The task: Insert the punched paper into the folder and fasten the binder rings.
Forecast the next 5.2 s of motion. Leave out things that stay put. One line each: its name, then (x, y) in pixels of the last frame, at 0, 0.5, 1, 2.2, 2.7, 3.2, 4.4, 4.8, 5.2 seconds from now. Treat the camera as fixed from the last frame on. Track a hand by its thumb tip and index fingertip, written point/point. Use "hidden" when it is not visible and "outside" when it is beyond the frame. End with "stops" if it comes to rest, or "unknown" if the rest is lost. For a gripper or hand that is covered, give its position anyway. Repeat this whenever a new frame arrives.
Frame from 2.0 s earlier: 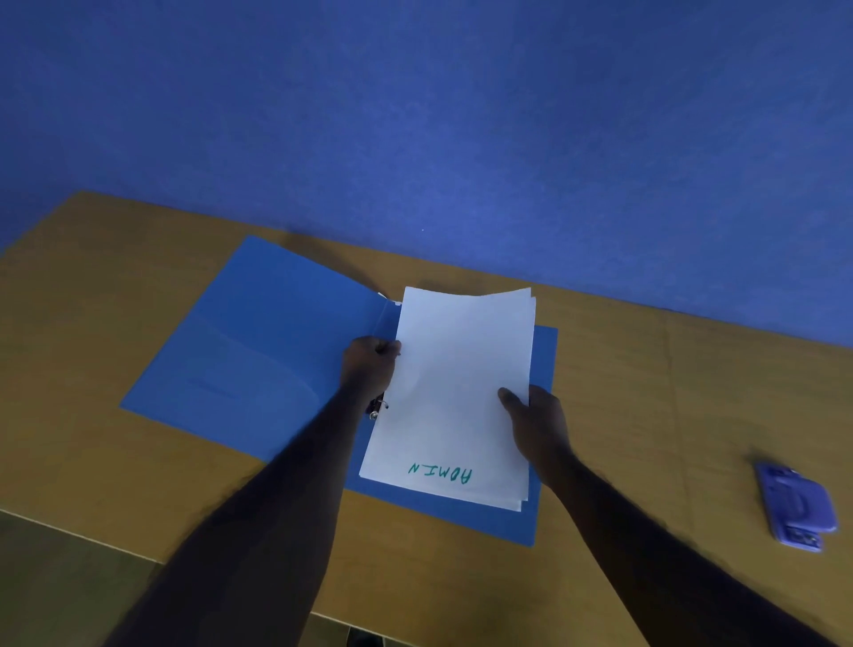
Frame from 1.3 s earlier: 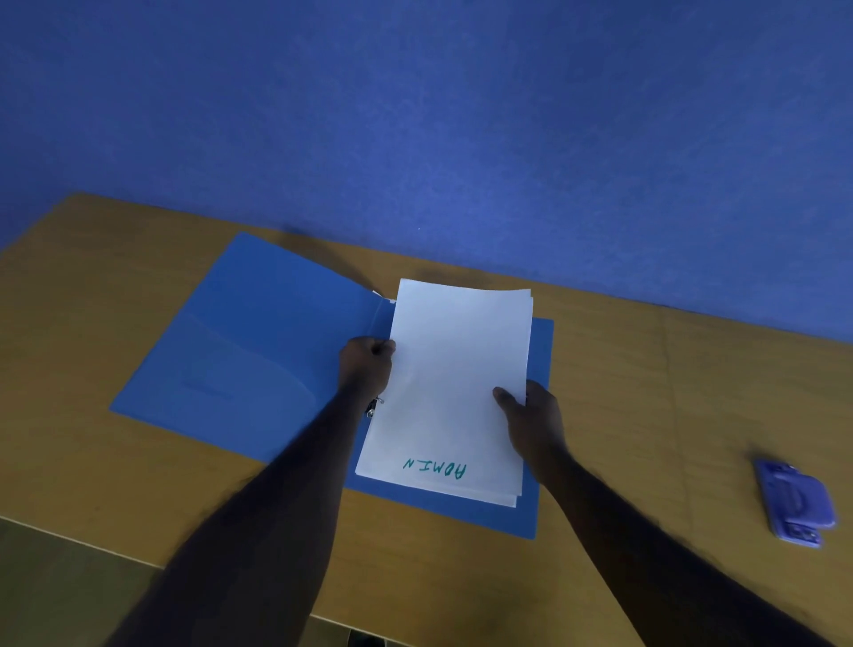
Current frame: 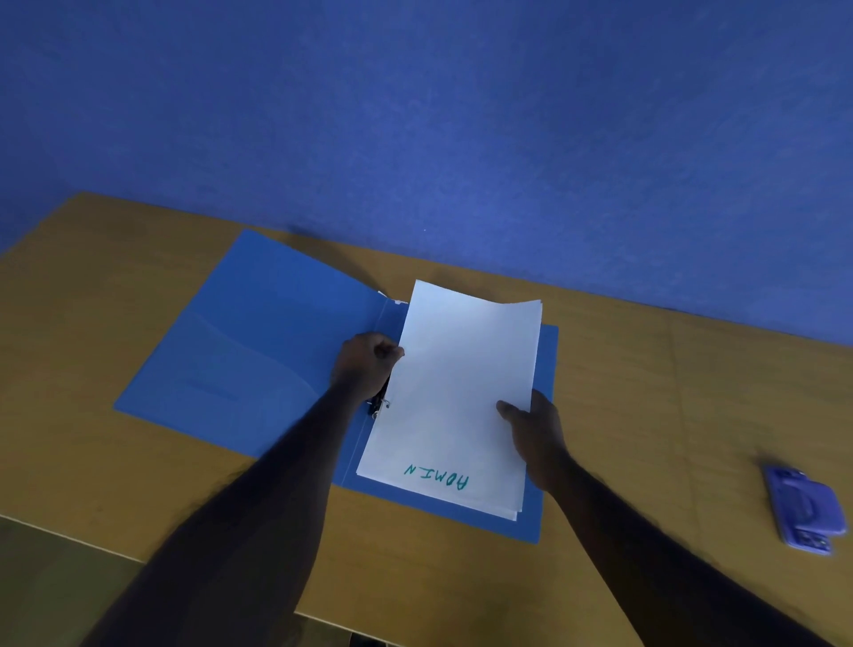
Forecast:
stack of white punched papers: (458, 398) (459, 397) (457, 395) (433, 370) (446, 377) (450, 383) (458, 409) stops
left hand: (401, 350)/(398, 355) (397, 342)/(387, 366) (402, 345)/(393, 361) (397, 345)/(391, 350) (406, 344)/(399, 351) (414, 345)/(400, 357) (404, 375)/(397, 365) (372, 381)/(363, 385) (380, 448)/(364, 469)
right hand: (503, 402)/(503, 388) (498, 393)/(504, 385) (494, 383)/(502, 380) (453, 347)/(448, 333) (474, 357)/(469, 340) (481, 364)/(475, 346) (505, 440)/(512, 433) (500, 437)/(521, 429) (497, 456)/(509, 452)

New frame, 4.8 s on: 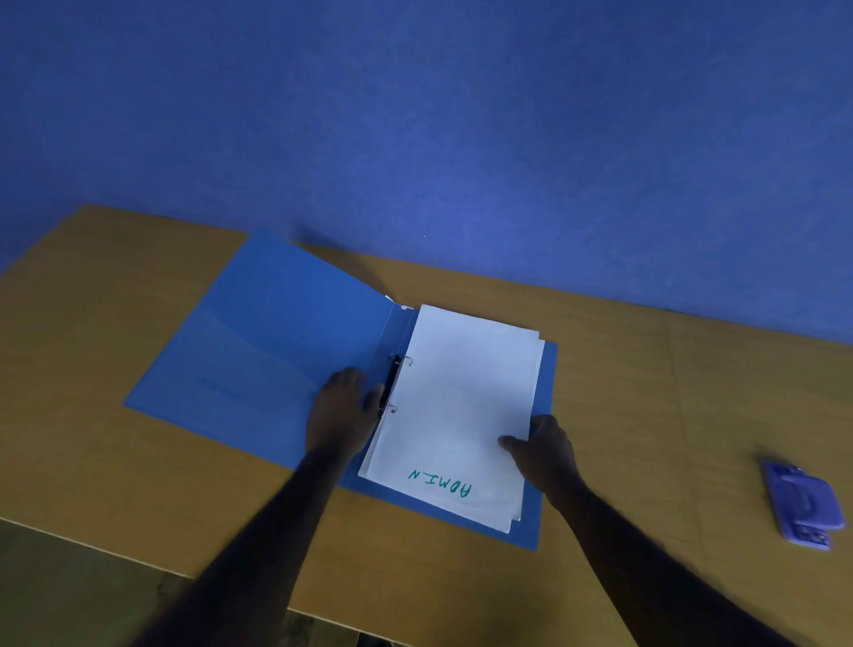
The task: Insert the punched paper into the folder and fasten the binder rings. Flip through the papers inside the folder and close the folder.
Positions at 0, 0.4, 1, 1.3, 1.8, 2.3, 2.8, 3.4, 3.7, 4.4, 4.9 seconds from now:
black binder clamp bar: (392, 380) (392, 380) (392, 380) (392, 380) (392, 380) (392, 380) (392, 384) (403, 385) (403, 395) stops
left hand: (375, 384)/(366, 389) (383, 450)/(368, 470) (364, 391)/(364, 408) (419, 382)/(380, 400) (403, 399)/(374, 409) (388, 381)/(371, 398) (395, 380)/(379, 391) (405, 376)/(401, 376) (408, 389)/(402, 383) (491, 467)/(478, 427) (493, 494)/(482, 446)
right hand: (501, 438)/(523, 430) (499, 456)/(511, 452) (458, 450)/(471, 394) (444, 470)/(455, 410) (444, 471)/(453, 410) (445, 473)/(453, 411) (446, 472)/(454, 411) (445, 474)/(454, 412) (444, 474)/(452, 413) (501, 460)/(528, 439) (533, 460)/(540, 450)

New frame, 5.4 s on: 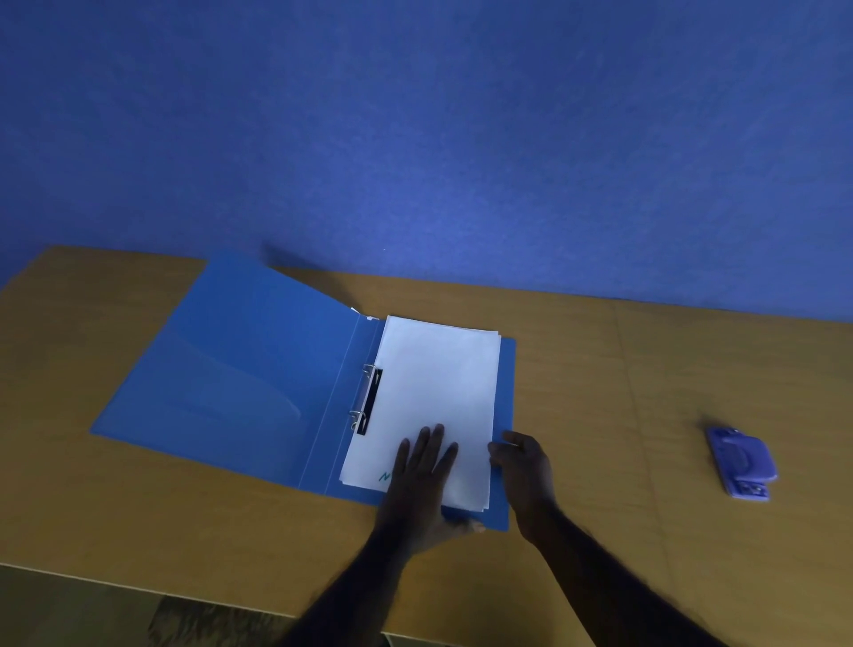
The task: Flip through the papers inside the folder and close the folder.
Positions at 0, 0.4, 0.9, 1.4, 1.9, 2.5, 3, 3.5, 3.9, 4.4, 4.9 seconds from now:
stack of white punched papers: (429, 408) (428, 408) (428, 406) (387, 391) (373, 398) (380, 390) (374, 395) (373, 395) (372, 395) (374, 392) (388, 390)
left hand: (482, 526)/(457, 441) (469, 492)/(468, 466) (448, 454)/(440, 480) (265, 415)/(286, 430) (231, 433)/(247, 444) (268, 440)/(274, 424) (255, 434)/(266, 466) (239, 430)/(248, 456) (240, 428)/(249, 456) (251, 423)/(255, 457) (277, 424)/(291, 438)
right hand: (492, 445)/(503, 435) (491, 441)/(501, 428) (487, 440)/(499, 440) (466, 470)/(491, 439) (474, 445)/(485, 461) (286, 393)/(304, 421) (445, 445)/(492, 438) (453, 469)/(485, 463) (456, 466)/(500, 455) (445, 442)/(451, 423) (283, 401)/(299, 378)

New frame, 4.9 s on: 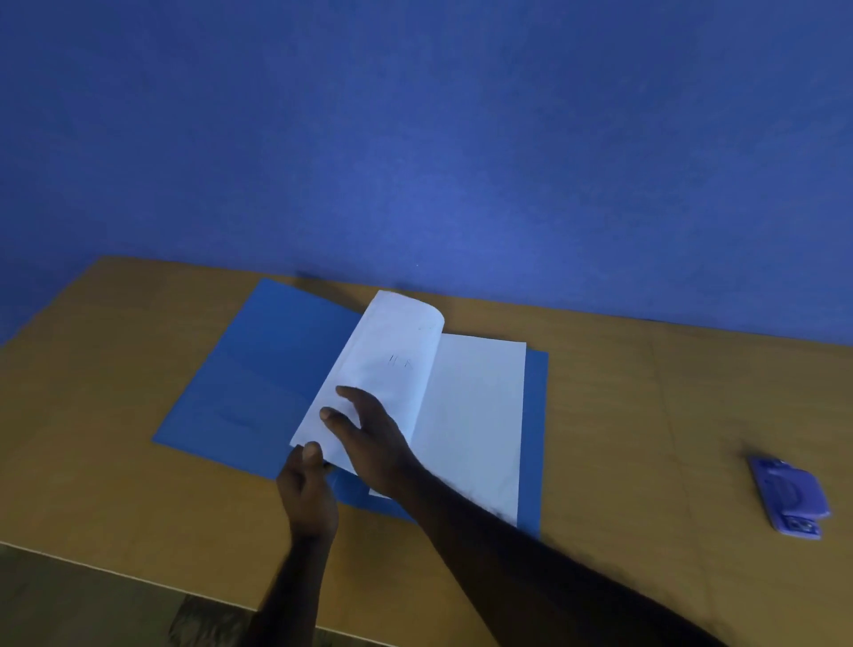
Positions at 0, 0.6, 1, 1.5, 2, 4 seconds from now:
stack of white punched papers: (420, 404) (403, 409) (402, 408) (382, 401) (351, 391) (460, 428)
left hand: (316, 433)/(327, 447) (290, 432)/(244, 436) (281, 433)/(250, 435) (283, 441)/(280, 433) (263, 432)/(283, 418) (269, 461)/(265, 451)
right hand: (323, 411)/(337, 389) (463, 483)/(529, 464) (470, 488)/(525, 473) (430, 448)/(432, 437) (293, 449)/(312, 419) (504, 484)/(514, 462)

